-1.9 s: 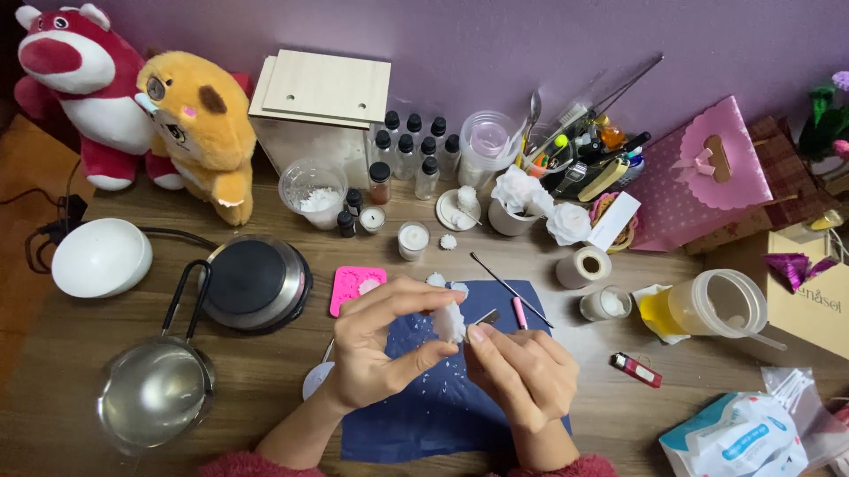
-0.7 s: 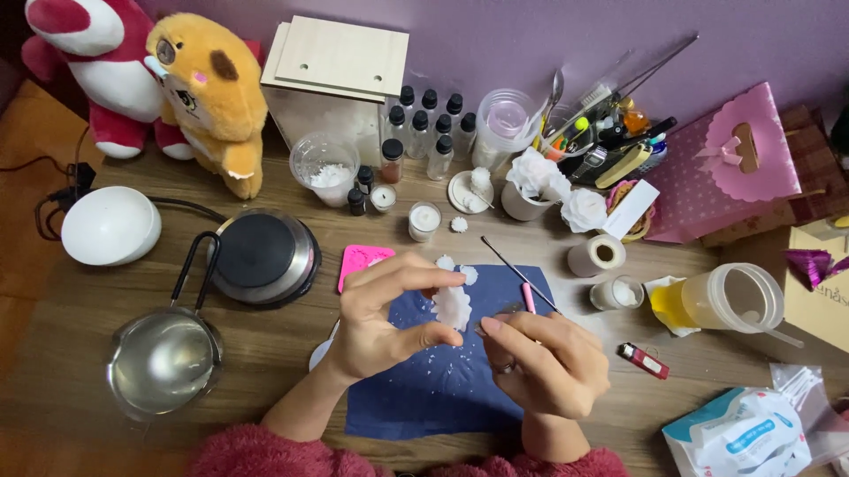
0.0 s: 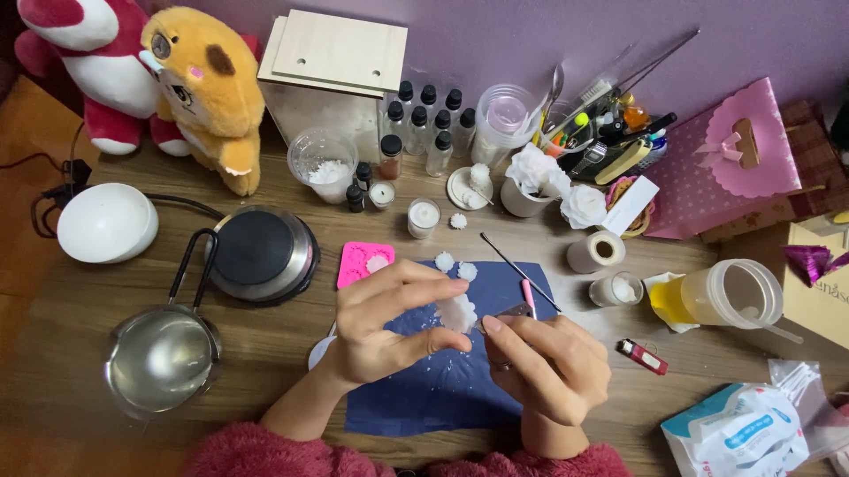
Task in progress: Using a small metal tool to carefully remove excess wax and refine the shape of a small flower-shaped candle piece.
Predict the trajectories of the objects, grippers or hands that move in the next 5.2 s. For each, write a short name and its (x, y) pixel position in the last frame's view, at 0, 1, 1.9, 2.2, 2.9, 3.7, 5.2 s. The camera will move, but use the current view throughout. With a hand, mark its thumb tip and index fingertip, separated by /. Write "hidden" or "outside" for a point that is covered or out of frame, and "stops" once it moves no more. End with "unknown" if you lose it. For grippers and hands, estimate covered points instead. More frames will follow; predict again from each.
white wax flower: (456, 314) (463, 329) (469, 328) (454, 310) (465, 309) (464, 306) (467, 312)
left hand: (469, 344)/(460, 286) (472, 362)/(473, 305) (484, 356)/(476, 296) (473, 338)/(462, 281) (478, 339)/(478, 282) (475, 332)/(479, 281) (475, 348)/(487, 289)
right hand: (502, 314)/(493, 323) (496, 339)/(493, 338) (495, 342)/(497, 331) (512, 324)/(508, 323) (498, 318)/(490, 309) (504, 305)/(486, 306) (499, 321)/(493, 314)

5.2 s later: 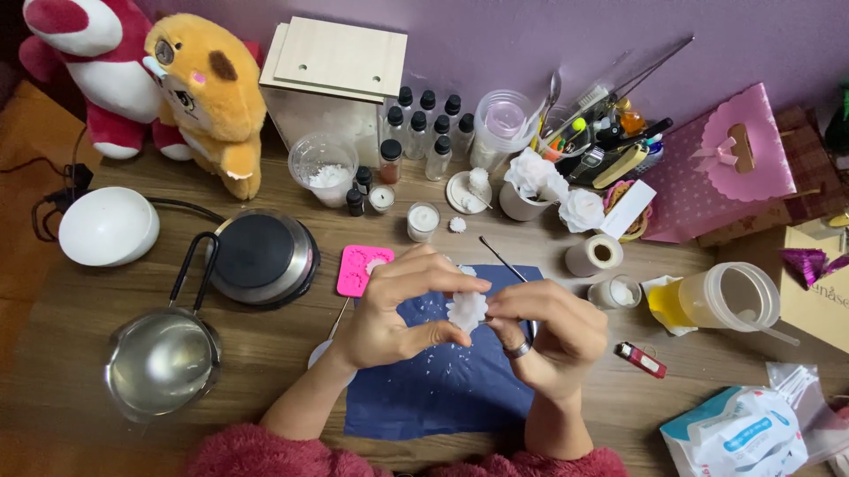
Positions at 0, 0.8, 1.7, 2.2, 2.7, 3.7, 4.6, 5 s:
white wax flower: (466, 310) (471, 312) (469, 313) (464, 291) (471, 310) (465, 284) (479, 309) (479, 310)
left hand: (474, 345)/(485, 287) (475, 342)/(494, 294) (474, 341)/(490, 292) (475, 319)/(479, 272) (480, 340)/(488, 291) (477, 309)/(477, 265) (472, 310)/(485, 295) (471, 304)/(482, 292)
right hand: (497, 318)/(491, 312) (478, 316)/(483, 321) (516, 299)/(489, 316) (531, 289)/(487, 306) (503, 300)/(479, 325) (530, 281)/(487, 300) (493, 324)/(495, 326) (497, 320)/(492, 321)

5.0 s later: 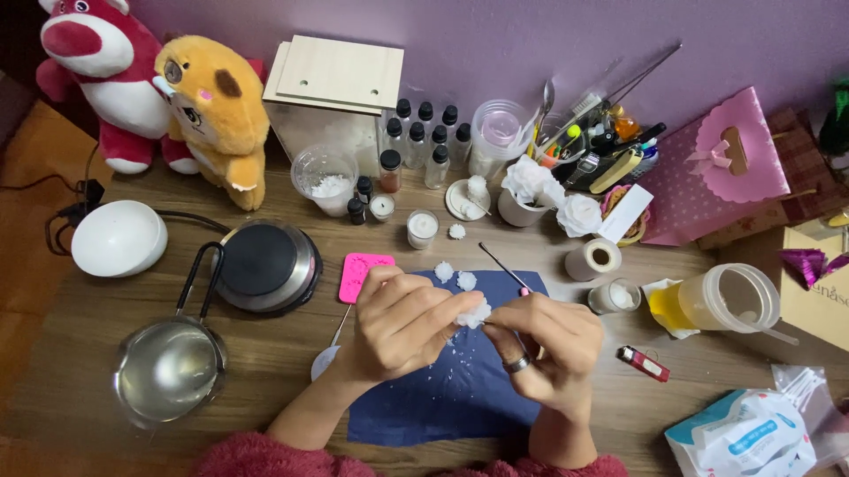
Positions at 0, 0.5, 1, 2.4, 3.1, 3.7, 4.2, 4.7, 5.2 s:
white wax flower: (472, 313) (477, 308) (474, 299) (478, 286) (475, 287) (458, 283) (431, 276) (444, 278) (451, 289)
small flat metal blade: hidden hidden hidden hidden (499, 326) hidden hidden (495, 282) (503, 284)
left hand: (465, 307)/(476, 295) (463, 294)/(478, 288) (455, 289)/(474, 281) (469, 277)/(479, 273) (468, 288)/(481, 276) (446, 291)/(455, 272) (426, 285)/(410, 247) (442, 290)/(442, 249) (444, 293)/(454, 263)
right hand: (491, 322)/(486, 323) (533, 312)/(497, 319) (522, 320)/(487, 312) (480, 292)/(481, 297) (482, 306)/(488, 319) (529, 280)/(530, 282) (484, 284)/(476, 295) (488, 283)/(473, 294) (498, 286)/(478, 302)

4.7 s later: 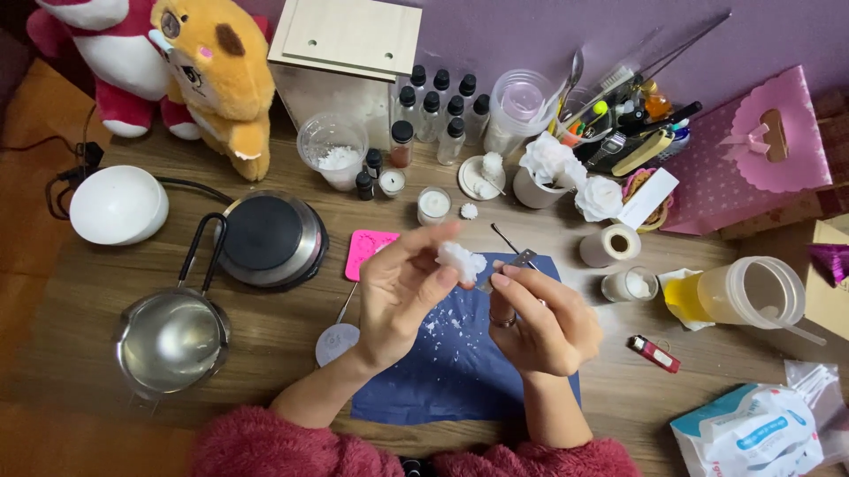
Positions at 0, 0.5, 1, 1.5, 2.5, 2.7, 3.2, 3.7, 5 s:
white wax flower: (458, 261) (464, 273) (471, 281) (477, 282) (483, 284) (484, 285) (486, 290) (458, 278) (470, 329)
small flat metal blade: (512, 268) (520, 270) (509, 277) (512, 270) (511, 269) (513, 269) (513, 271) hidden (527, 306)
left hand: (455, 274)/(457, 230) (457, 277)/(468, 246) (470, 286)/(480, 259) (474, 286)/(486, 256) (478, 288)/(493, 262) (479, 289)/(492, 263) (486, 294)/(500, 270) (456, 281)/(462, 261) (455, 328)/(462, 323)
right hand: (505, 268)/(488, 279) (515, 272)/(492, 287) (516, 290)/(498, 294) (516, 283)/(496, 288) (507, 277)/(495, 285) (508, 276)/(496, 288) (499, 293)/(503, 292) (528, 300)/(511, 297) (540, 317)/(508, 318)

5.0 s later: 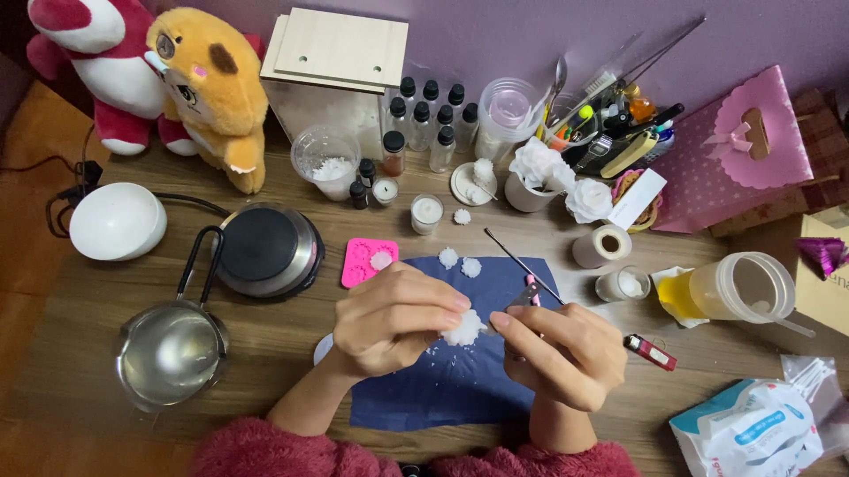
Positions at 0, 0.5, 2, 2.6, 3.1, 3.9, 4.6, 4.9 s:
small flat metal blade: (517, 305) (525, 317) (511, 300) (502, 298) (503, 296) (498, 296) (506, 309) (497, 311)
left hand: (447, 327)/(454, 322) (445, 329)/(451, 330) (421, 330)/(458, 325) (447, 311)/(460, 311) (455, 317)/(468, 315) (455, 320)/(476, 320) (447, 337)/(476, 334) (449, 332)/(472, 328)
right hand: (531, 315)/(499, 316) (520, 333)/(508, 332) (517, 312)/(495, 313) (506, 305)/(490, 306) (506, 316)/(487, 309) (508, 314)/(487, 309) (505, 328)/(485, 326) (512, 312)/(483, 323)

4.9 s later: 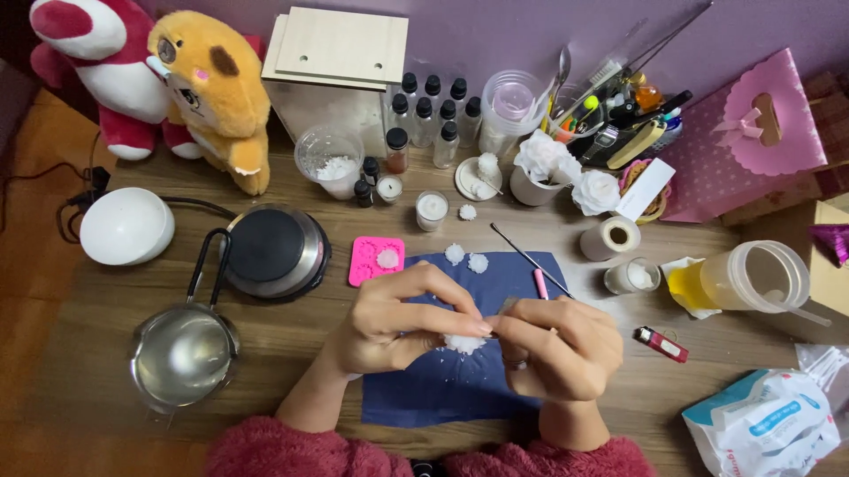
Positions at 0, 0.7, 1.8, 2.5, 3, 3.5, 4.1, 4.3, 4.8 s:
white wax flower: (464, 341) (459, 301) (470, 346) (458, 331) (467, 340) (466, 346) (468, 351) (467, 355) (470, 364)
small flat metal blade: (505, 309) hidden (532, 325) (539, 321) (543, 329) (544, 336) (544, 334) (541, 336) (530, 335)
left hand: (458, 332)/(481, 327) (460, 302)/(467, 294) (462, 344)/(473, 335) (466, 338)/(448, 326) (469, 345)/(471, 325) (470, 347)/(472, 333) (468, 348)/(478, 339) (464, 352)/(477, 342) (462, 346)/(482, 351)
right hand: (521, 309)/(492, 321) (526, 328)/(526, 308) (523, 352)/(513, 342) (534, 330)/(517, 335) (530, 339)/(512, 338) (527, 361)/(515, 344) (528, 355)/(513, 344) (530, 353)/(508, 348) (509, 356)/(503, 352)

